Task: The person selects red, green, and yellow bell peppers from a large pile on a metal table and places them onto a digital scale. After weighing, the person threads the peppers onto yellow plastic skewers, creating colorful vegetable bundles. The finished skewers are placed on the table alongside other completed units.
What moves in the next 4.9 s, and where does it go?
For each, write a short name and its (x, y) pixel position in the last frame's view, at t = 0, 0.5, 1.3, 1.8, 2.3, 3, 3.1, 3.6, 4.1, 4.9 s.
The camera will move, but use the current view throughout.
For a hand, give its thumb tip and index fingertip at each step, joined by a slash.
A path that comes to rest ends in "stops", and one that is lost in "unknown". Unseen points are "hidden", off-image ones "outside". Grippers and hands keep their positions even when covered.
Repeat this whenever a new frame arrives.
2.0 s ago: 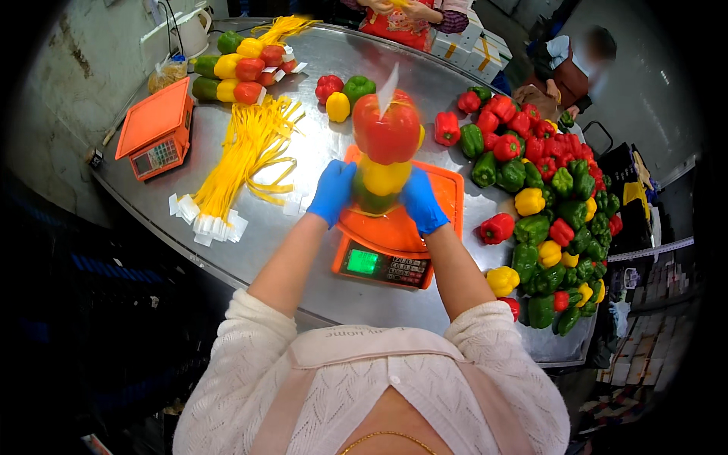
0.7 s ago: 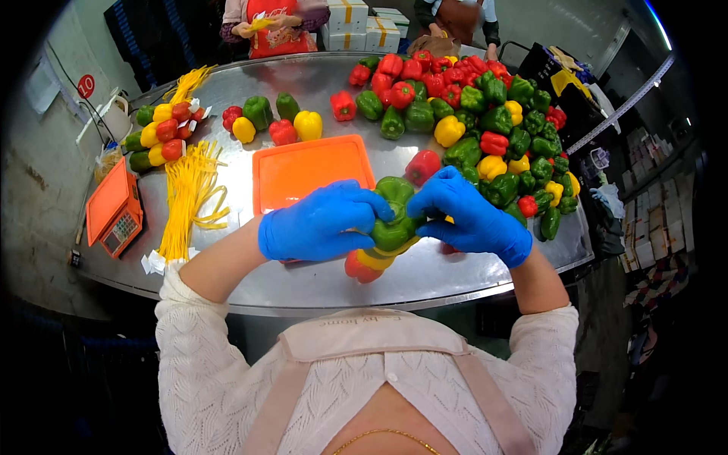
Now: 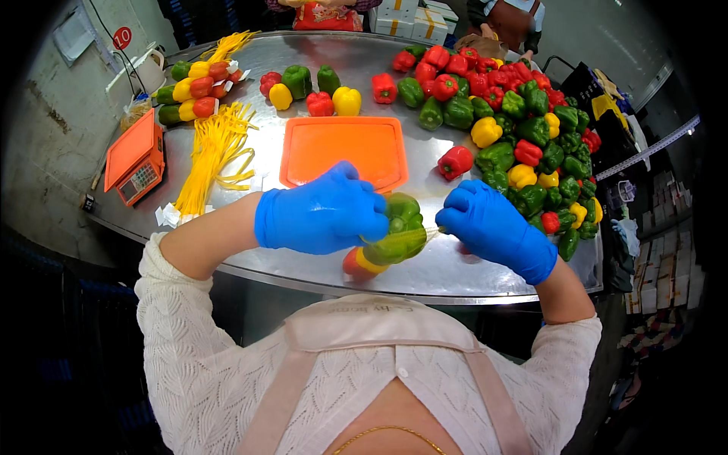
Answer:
mesh bag of red, yellow and green peppers: (382, 240) (369, 251) (407, 253) (396, 249) (395, 256) (394, 252) (393, 251) (368, 262) (368, 259) (369, 253)
left hand: (360, 238)/(361, 239) (403, 235)/(422, 211) (402, 277)/(401, 222) (401, 269)/(398, 228) (359, 275)/(361, 239) (392, 269)/(385, 234) (391, 269)/(385, 230) (428, 248)/(439, 167) (423, 227)/(429, 211) (413, 222)/(416, 210)
right hand: (450, 229)/(445, 226) (421, 229)/(418, 224) (464, 229)/(454, 225) (457, 228)/(448, 221) (464, 221)/(454, 218) (459, 224)/(448, 220) (462, 220)/(450, 221) (430, 209)/(425, 222) (452, 195)/(439, 210) (433, 203)/(427, 197)

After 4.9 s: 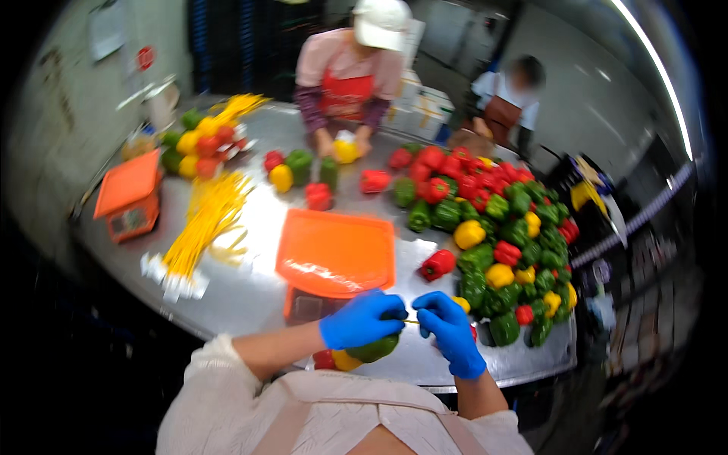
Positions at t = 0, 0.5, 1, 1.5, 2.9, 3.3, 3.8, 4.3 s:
left hand: (400, 327)/(404, 316) (392, 315)/(394, 310) (401, 318)/(402, 316) (406, 319)/(404, 313) (402, 333)/(419, 330) (420, 326)/(410, 319) (404, 328)/(405, 320) (390, 314)/(379, 307)
right hand: (421, 312)/(416, 306) (402, 313)/(405, 293) (422, 312)/(423, 295) (419, 314)/(421, 298) (427, 299)/(424, 295) (430, 307)/(425, 299) (417, 317)/(418, 317) (403, 320)/(404, 312)

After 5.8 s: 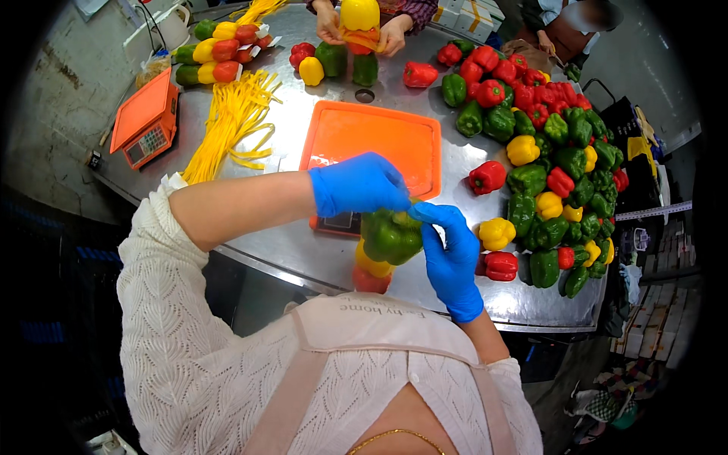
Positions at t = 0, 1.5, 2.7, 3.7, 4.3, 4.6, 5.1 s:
left hand: (406, 205)/(403, 205) (398, 214)/(407, 206) (392, 214)/(406, 192) (395, 216)/(401, 206) (402, 227)/(410, 214) stops
right hand: (421, 230)/(422, 208) (417, 218)/(421, 189) (412, 223)/(414, 187) (412, 220)/(414, 187) (428, 213)/(428, 197) (428, 211)/(428, 195) (423, 200)/(424, 199)

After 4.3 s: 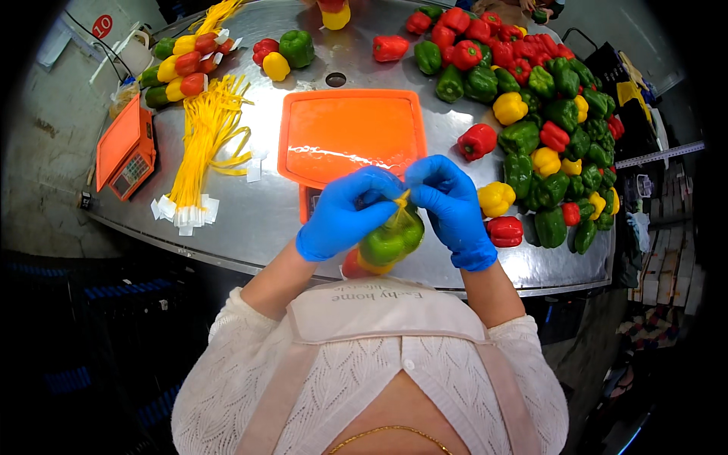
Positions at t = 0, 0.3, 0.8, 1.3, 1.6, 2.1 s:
mesh bag of red, yellow and green peppers: (383, 242) (382, 242) (382, 244) (381, 243) (381, 246) (401, 227)
left hand: (390, 212)/(396, 197) (387, 209)/(393, 195) (389, 206)/(395, 195) (402, 196)/(403, 189) (403, 204)/(408, 193) (391, 268)/(400, 209)
right hand: (415, 192)/(413, 176) (415, 190)/(412, 173) (408, 180)/(409, 178) (411, 185)/(416, 181) (415, 185)/(419, 182) (447, 168)/(448, 167)

